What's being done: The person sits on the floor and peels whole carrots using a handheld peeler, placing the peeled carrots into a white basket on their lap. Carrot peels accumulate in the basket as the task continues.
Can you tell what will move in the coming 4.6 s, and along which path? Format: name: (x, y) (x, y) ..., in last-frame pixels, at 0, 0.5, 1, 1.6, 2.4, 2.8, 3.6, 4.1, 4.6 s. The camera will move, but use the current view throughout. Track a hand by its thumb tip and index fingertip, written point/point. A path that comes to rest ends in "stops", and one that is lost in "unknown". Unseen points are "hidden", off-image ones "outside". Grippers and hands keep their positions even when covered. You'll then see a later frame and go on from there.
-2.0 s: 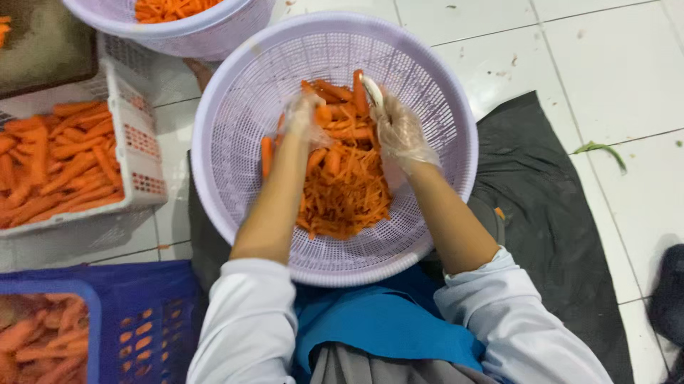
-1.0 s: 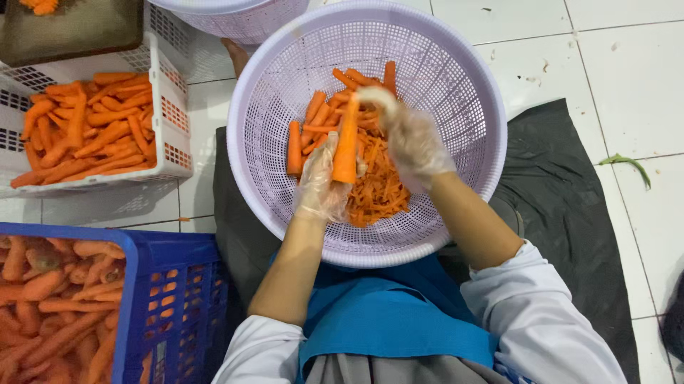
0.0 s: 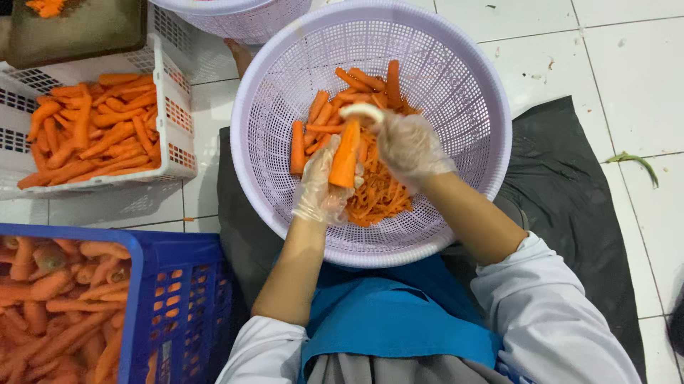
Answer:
white handheld peeler: (363, 110) (343, 148) (356, 132) (384, 86) (356, 127) (365, 108) (400, 79) (359, 114) (353, 125)
left hand: (332, 136)/(350, 133) (325, 133)/(342, 121) (325, 135)/(342, 131) (329, 136)/(345, 136) (328, 132)/(344, 129) (340, 141)/(351, 142) (334, 139)/(353, 140) (330, 138)/(351, 134) (332, 142)/(355, 140)
right hand: (373, 123)/(376, 122) (353, 150)/(365, 149) (368, 128)/(360, 131) (391, 115)/(389, 120) (372, 133)/(371, 139) (378, 121)/(387, 130) (400, 106)/(399, 120) (373, 127)/(383, 120) (369, 127)/(372, 127)

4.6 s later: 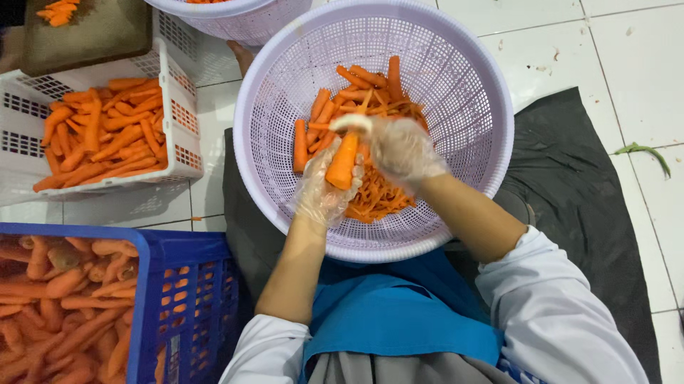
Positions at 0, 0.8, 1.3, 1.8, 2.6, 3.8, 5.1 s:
white handheld peeler: (353, 123) (431, 67) (344, 142) (386, 82) (359, 111) (364, 100) (364, 102)
long tapered carrot: (345, 156) (388, 141) (350, 145) (352, 146) (345, 151) (346, 146) (350, 151)
left hand: (333, 140)/(356, 138) (360, 144)/(372, 135) (337, 135)/(358, 138) (336, 138)/(352, 166) (326, 132)/(353, 155) (330, 137)/(356, 142) (333, 143)/(353, 175)
right hand: (368, 124)/(372, 124) (390, 103)/(387, 99) (361, 144)/(368, 145) (396, 105)/(389, 110) (386, 113)/(376, 93) (385, 116)/(400, 103) (383, 119)/(399, 124)

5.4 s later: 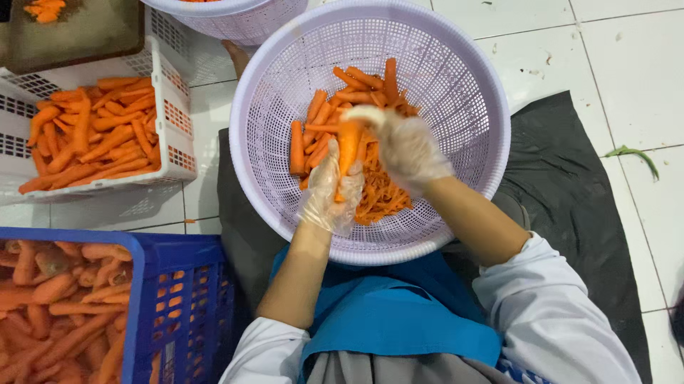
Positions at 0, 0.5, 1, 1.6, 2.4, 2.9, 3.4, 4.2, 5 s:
white handheld peeler: (364, 114) (352, 114) (407, 70) (402, 79) (392, 92) (414, 77) (359, 141) (366, 111) (419, 110)
long tapered carrot: (347, 155) (344, 156) (346, 161) (347, 163) (345, 164) (347, 166) (350, 166) (350, 157) (135, 89)
left hand: (330, 141)/(354, 157) (328, 139)/(338, 175) (323, 145)/(353, 150) (329, 150)/(349, 185) (329, 149)/(349, 185) (324, 150)/(345, 181) (334, 152)/(356, 166) (335, 143)/(356, 164) (124, 96)/(131, 78)
right hand: (379, 120)/(369, 118) (363, 129)/(376, 123) (412, 93)/(415, 105) (402, 105)/(409, 120) (400, 118)/(406, 126) (413, 99)/(412, 109) (370, 141)/(392, 149) (388, 120)/(399, 123) (421, 127)/(418, 143)

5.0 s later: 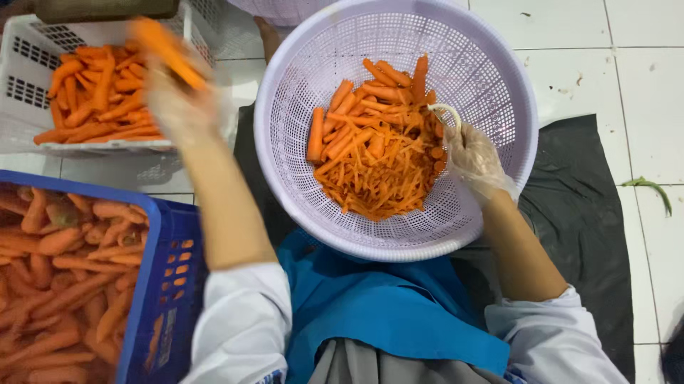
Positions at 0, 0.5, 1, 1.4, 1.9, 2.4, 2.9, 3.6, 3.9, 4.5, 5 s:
white handheld peeler: (448, 112) (453, 112) (438, 114) (400, 123) (377, 149) (375, 154) (402, 116) (374, 151) (430, 84) (412, 102) (422, 90)
long tapered carrot: (169, 53) (62, 40) stops
blunt-ended carrot: (316, 133) (342, 117) (368, 101) (389, 155) (381, 147) (382, 145) (376, 152) (376, 150) (373, 150) (372, 146) (373, 152)
left hand: (153, 60)/(163, 43) (323, 100)/(320, 99) (364, 100)/(371, 95) (373, 141)/(394, 146) (364, 143)/(383, 148) (359, 144)/(379, 144) (362, 140)/(378, 145) (358, 142)/(377, 146) (358, 142)/(376, 147) (355, 138)/(375, 142) (357, 140)/(381, 142)
right hand: (448, 129)/(441, 145) (452, 131)/(446, 142) (449, 130)/(445, 134) (415, 137)/(419, 146) (394, 153)/(404, 158) (398, 153)/(407, 161) (419, 133)/(419, 136) (393, 153)/(405, 157) (431, 113)/(432, 125) (423, 124)/(426, 132) (426, 117)/(430, 130)

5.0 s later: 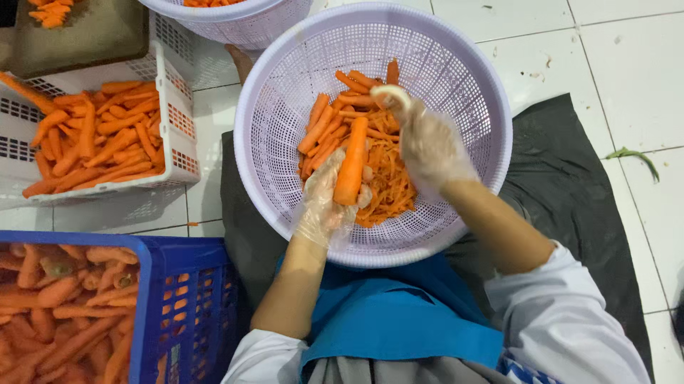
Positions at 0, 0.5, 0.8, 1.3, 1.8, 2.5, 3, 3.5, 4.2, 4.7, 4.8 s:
white handheld peeler: (392, 94) (407, 85) (354, 156) (353, 159) (407, 105) (376, 131) (392, 106) (375, 133) (362, 150) (363, 149) (374, 120)
blunt-ended carrot: (352, 161) (354, 160) (357, 162) (351, 160) (367, 175) (360, 164) (361, 167) (358, 170) stops
left hand: (336, 151)/(360, 149) (335, 152)/(354, 151) (341, 151)/(361, 153) (333, 152)/(360, 155) (363, 147)/(369, 153) (337, 134)/(356, 125) (342, 136)/(378, 141) (340, 136)/(369, 146) (345, 145)/(371, 155) stops
right hand: (400, 120)/(407, 131) (406, 109)/(414, 121) (369, 155)/(382, 158) (371, 150)/(380, 153) (383, 131)/(384, 133) (392, 145)/(390, 150) (401, 125)/(402, 131) (396, 137)/(385, 131) (376, 148)/(373, 142) (375, 151)/(379, 146) (387, 132)/(398, 136)

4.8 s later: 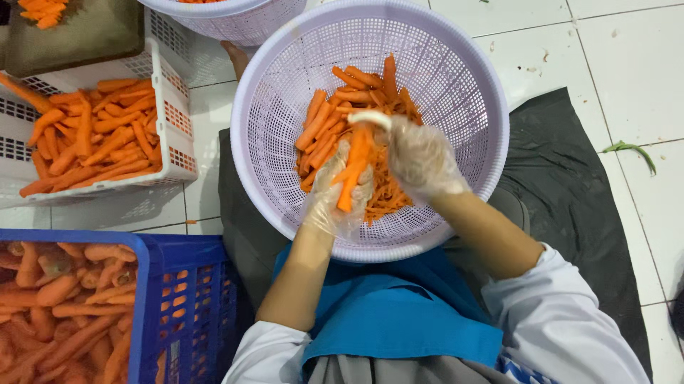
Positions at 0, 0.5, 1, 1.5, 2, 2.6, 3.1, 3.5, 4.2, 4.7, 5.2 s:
white handheld peeler: (371, 118) (356, 155) (364, 137) (377, 119) (396, 89) (402, 86) (408, 82) (359, 142) (371, 113) (408, 90) (365, 133)
left hand: (340, 147)/(366, 151) (339, 145)/(362, 150) (341, 140)/(364, 144) (335, 144)/(364, 149) (332, 143)/(358, 145) (335, 145)/(358, 142) (335, 142)/(366, 147) (339, 141)/(368, 145) (337, 145)/(365, 153) (374, 164)/(366, 149) (343, 144)/(365, 154)
right hand: (384, 130)/(395, 134) (373, 152)/(381, 155) (388, 145)/(383, 142) (395, 132)/(382, 127) (405, 109)/(400, 120) (406, 111)/(407, 123) (410, 104)/(412, 119) (373, 147)/(386, 152) (389, 128)/(403, 139) (383, 120)/(384, 122) (383, 145)/(381, 141)

